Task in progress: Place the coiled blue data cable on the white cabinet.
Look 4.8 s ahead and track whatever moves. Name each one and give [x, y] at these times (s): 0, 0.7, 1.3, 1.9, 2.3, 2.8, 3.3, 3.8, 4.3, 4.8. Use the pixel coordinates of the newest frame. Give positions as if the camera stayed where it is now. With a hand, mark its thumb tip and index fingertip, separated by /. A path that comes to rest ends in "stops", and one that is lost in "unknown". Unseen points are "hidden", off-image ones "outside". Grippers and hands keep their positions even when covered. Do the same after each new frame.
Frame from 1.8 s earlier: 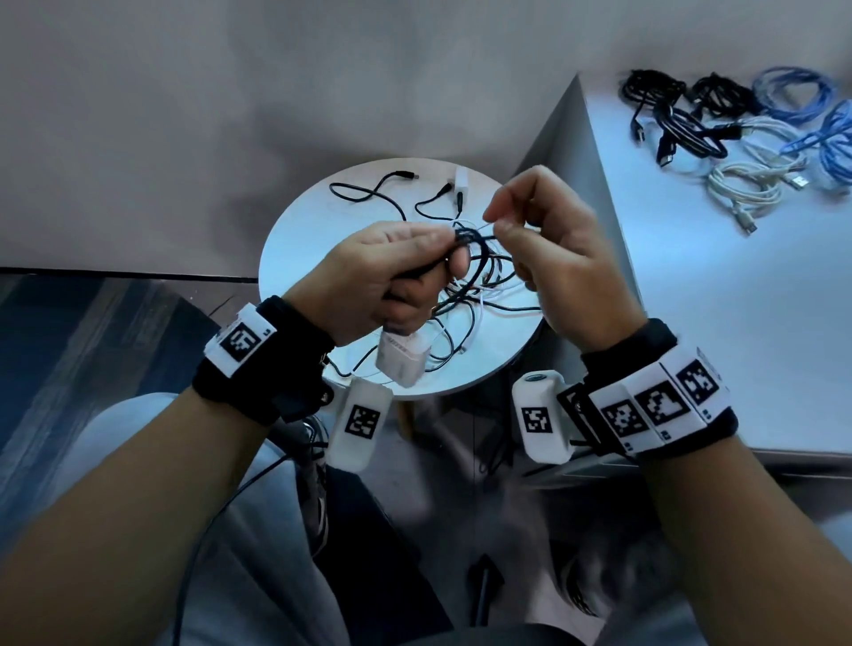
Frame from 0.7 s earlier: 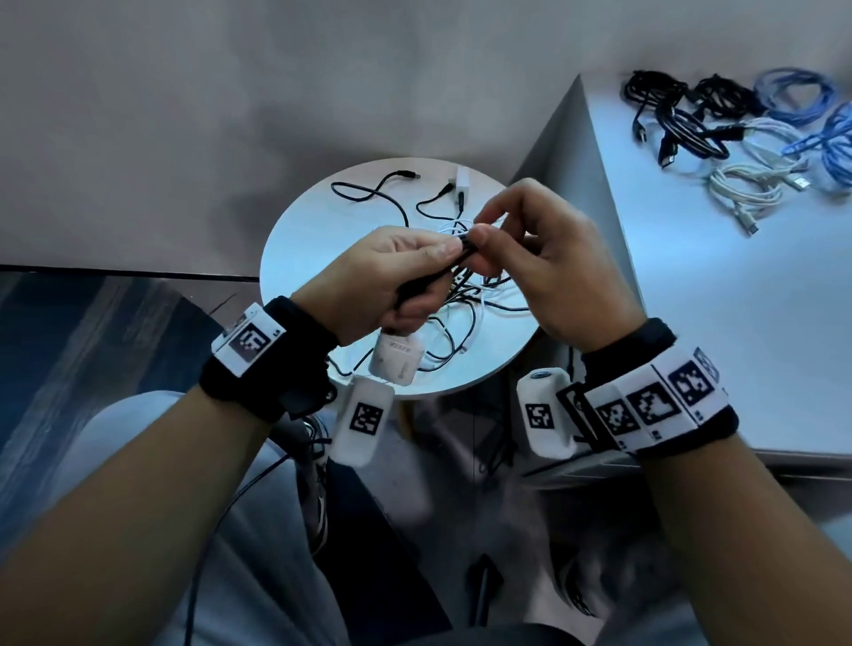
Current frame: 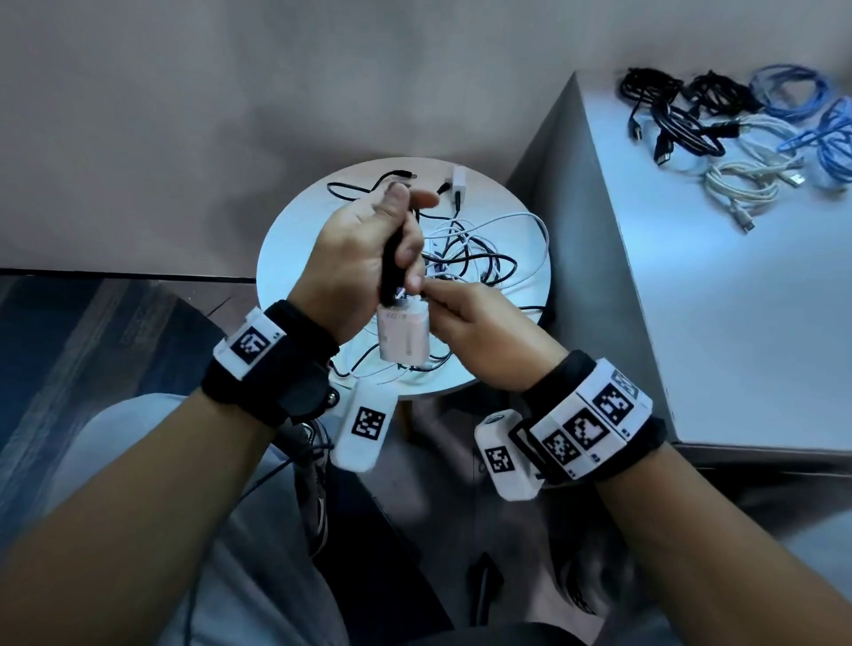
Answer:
black cable with white charger head: [397, 290] [435, 294] [467, 262] [460, 256] [459, 265] [451, 257] [452, 249] [441, 265] [446, 262] [453, 260]
left hand: [405, 186]/[428, 223] [426, 211]/[436, 237] [433, 317]/[448, 289] [438, 227]/[422, 211] [445, 251]/[426, 222] [431, 234]/[428, 202] [461, 266]/[434, 178] [454, 282]/[448, 250] [436, 282]/[451, 244] [432, 217]/[421, 301]
right hand: [425, 304]/[421, 322] [465, 220]/[448, 251] [508, 194]/[509, 242] [485, 220]/[470, 248] [482, 230]/[461, 257] [475, 230]/[457, 263] [478, 229]/[460, 261] [462, 233]/[455, 249] [465, 234]/[458, 258] [503, 215]/[489, 235]

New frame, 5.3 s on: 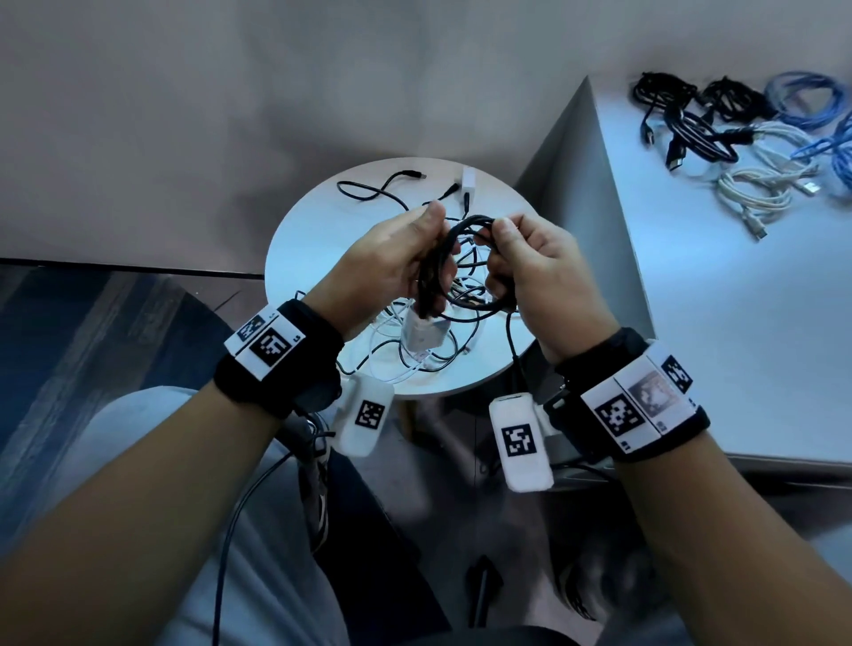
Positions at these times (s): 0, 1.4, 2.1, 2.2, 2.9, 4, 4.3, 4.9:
black cable with white charger head: [447, 274] [453, 247] [405, 230] [416, 234] [428, 241] [449, 229] [528, 179] [728, 219]
left hand: [441, 206]/[455, 252] [432, 210]/[441, 235] [369, 170]/[382, 199] [384, 181]/[399, 206] [404, 201]/[412, 197] [405, 200]/[406, 188] [434, 229]/[442, 230] [542, 499]/[531, 488]
right hand: [496, 223]/[484, 246] [485, 237]/[468, 232] [501, 235]/[477, 249] [510, 236]/[488, 252] [478, 239]/[440, 265] [481, 243]/[455, 235] [569, 181]/[542, 168] [765, 209]/[741, 230]

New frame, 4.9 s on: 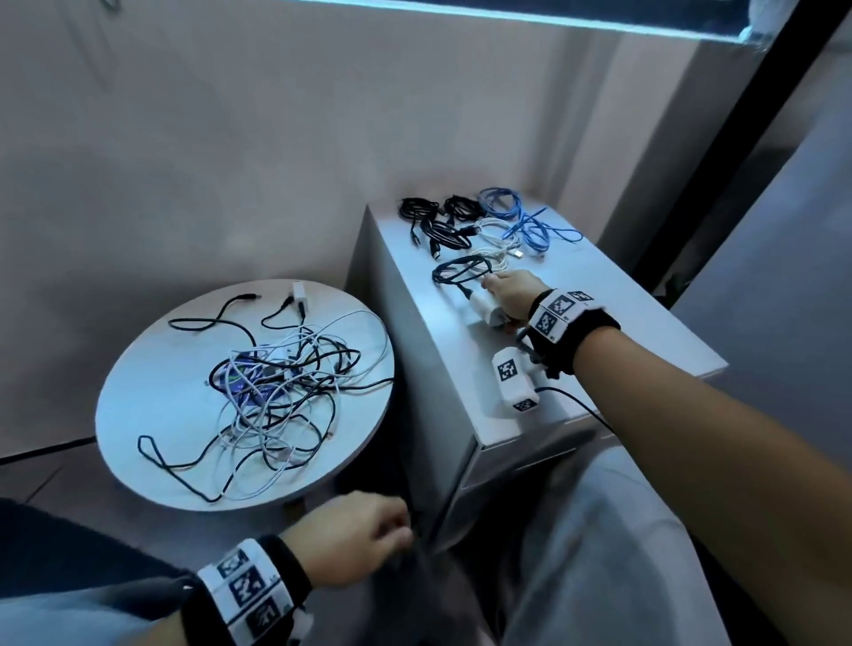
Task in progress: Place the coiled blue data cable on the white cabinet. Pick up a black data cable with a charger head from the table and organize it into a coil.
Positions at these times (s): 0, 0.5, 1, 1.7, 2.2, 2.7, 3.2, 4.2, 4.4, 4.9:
black cable with white charger head: [470, 285] [467, 289] [445, 280] [453, 295] stops
white cable with white charger head: [296, 380] [296, 380] [296, 380] [296, 380] [277, 383] [294, 358] [287, 370] [234, 302] [241, 335] [257, 372]
left hand: [412, 533]/[405, 530] [409, 563]/[400, 557] [417, 599]/[401, 592] [347, 514]/[335, 519] [263, 397]/[253, 414] [285, 378]/[300, 348] [292, 408]/[283, 399] [164, 305]/[209, 304] [183, 316]/[226, 296] [264, 362]/[288, 387]
right hand: [485, 276]/[482, 290] [471, 275]/[500, 290] [457, 284]/[473, 278] [291, 361]/[301, 373] [309, 439]/[307, 436] [288, 393]/[289, 393] [298, 377]/[293, 326] [300, 323]/[294, 331] [281, 368]/[272, 369] [275, 351]/[283, 342]

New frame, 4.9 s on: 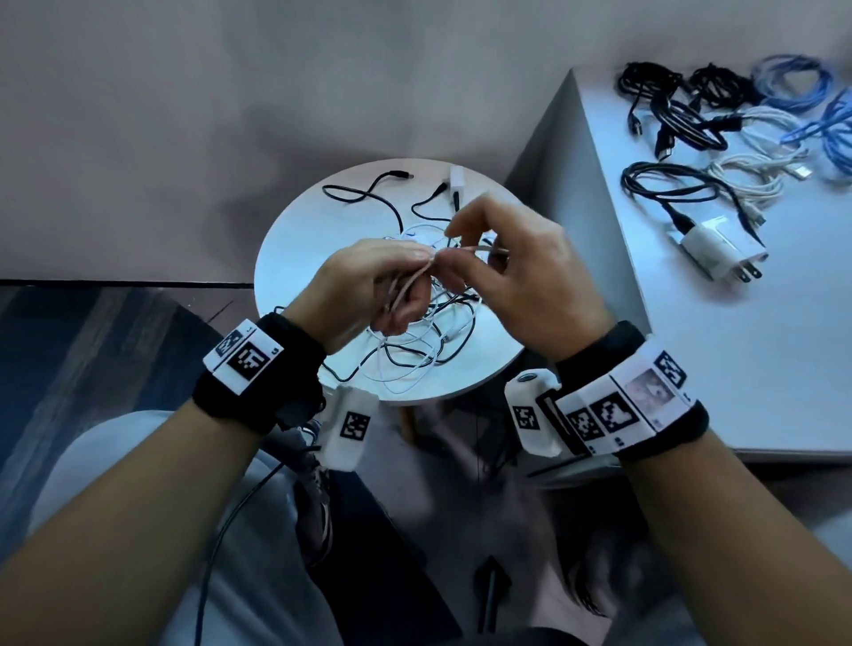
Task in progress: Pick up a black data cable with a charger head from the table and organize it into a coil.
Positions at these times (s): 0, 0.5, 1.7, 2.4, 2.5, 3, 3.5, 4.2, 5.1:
white cable with white charger head: [423, 270] [428, 264] [425, 259] [446, 268] [443, 265] [397, 236] [412, 252] [413, 245] [426, 252]
left hand: [424, 257]/[444, 294] [427, 231]/[442, 267] [428, 237]/[453, 273] [410, 209]/[457, 229] [403, 206]/[461, 220] [349, 177]/[403, 174] [421, 244]/[418, 263] [405, 211]/[414, 236] [442, 257]/[441, 264]
right hand: [441, 246]/[452, 236] [448, 229]/[454, 247] [461, 219]/[457, 201] [469, 207]/[452, 223] [467, 211]/[443, 234] [433, 256]/[407, 282] [431, 286]/[424, 274] [437, 306]/[432, 297] [456, 258]/[449, 282]

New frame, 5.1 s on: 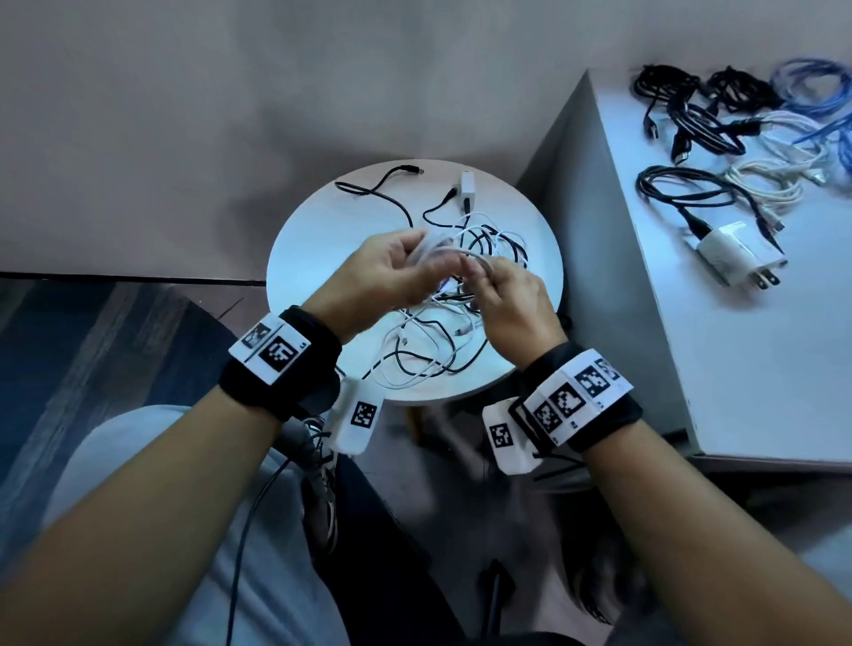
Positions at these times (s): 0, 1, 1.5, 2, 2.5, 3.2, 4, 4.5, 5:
white cable with white charger head: [439, 253] [398, 226] [417, 229] [428, 249] [426, 244] [424, 310] [441, 288] [409, 290] [449, 279]
left hand: [456, 259]/[455, 266] [431, 235]/[417, 257] [416, 197]/[423, 239] [394, 187]/[402, 220] [383, 167]/[404, 204] [434, 266]/[409, 315] [439, 242]/[449, 260] [437, 238]/[428, 274] [450, 215]/[451, 239]
right hand: [469, 260]/[461, 284] [431, 306]/[433, 251] [448, 283]/[457, 291] [465, 267]/[452, 250] [459, 230]/[430, 261] [433, 318]/[436, 319] [457, 248]/[441, 244] [462, 261]/[447, 256] [464, 243]/[455, 244]

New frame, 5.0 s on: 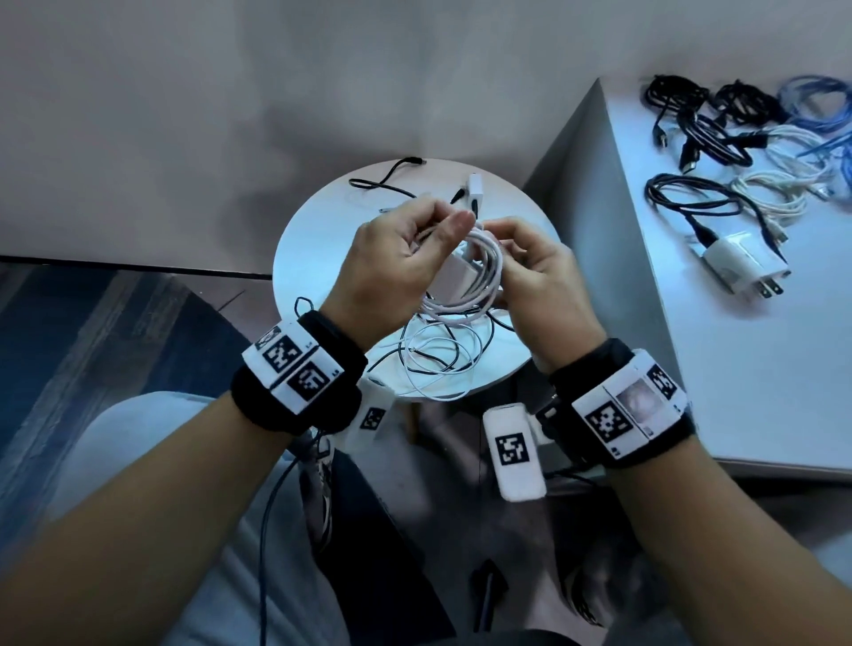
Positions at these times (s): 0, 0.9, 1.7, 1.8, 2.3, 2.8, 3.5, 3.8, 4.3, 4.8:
white cable with white charger head: [461, 276] [483, 272] [480, 271] [470, 261] [479, 261] [479, 263] [465, 276] [466, 258] [470, 271] [458, 281]
left hand: [465, 213]/[464, 236] [477, 265]/[470, 236] [482, 290]/[472, 236] [480, 287]/[466, 225] [468, 271]/[469, 238] [465, 263]/[459, 248] [442, 276]/[438, 258] [447, 259]/[445, 243] [459, 283]/[458, 257] [440, 251]/[440, 254]
right hand: [476, 241]/[468, 241] [511, 219]/[502, 223] [534, 206]/[482, 227] [486, 221]/[464, 222] [492, 262]/[496, 231] [493, 265]/[466, 254] [481, 274]/[452, 263] [495, 242]/[464, 250] [487, 254]/[471, 266] [443, 295]/[458, 272]

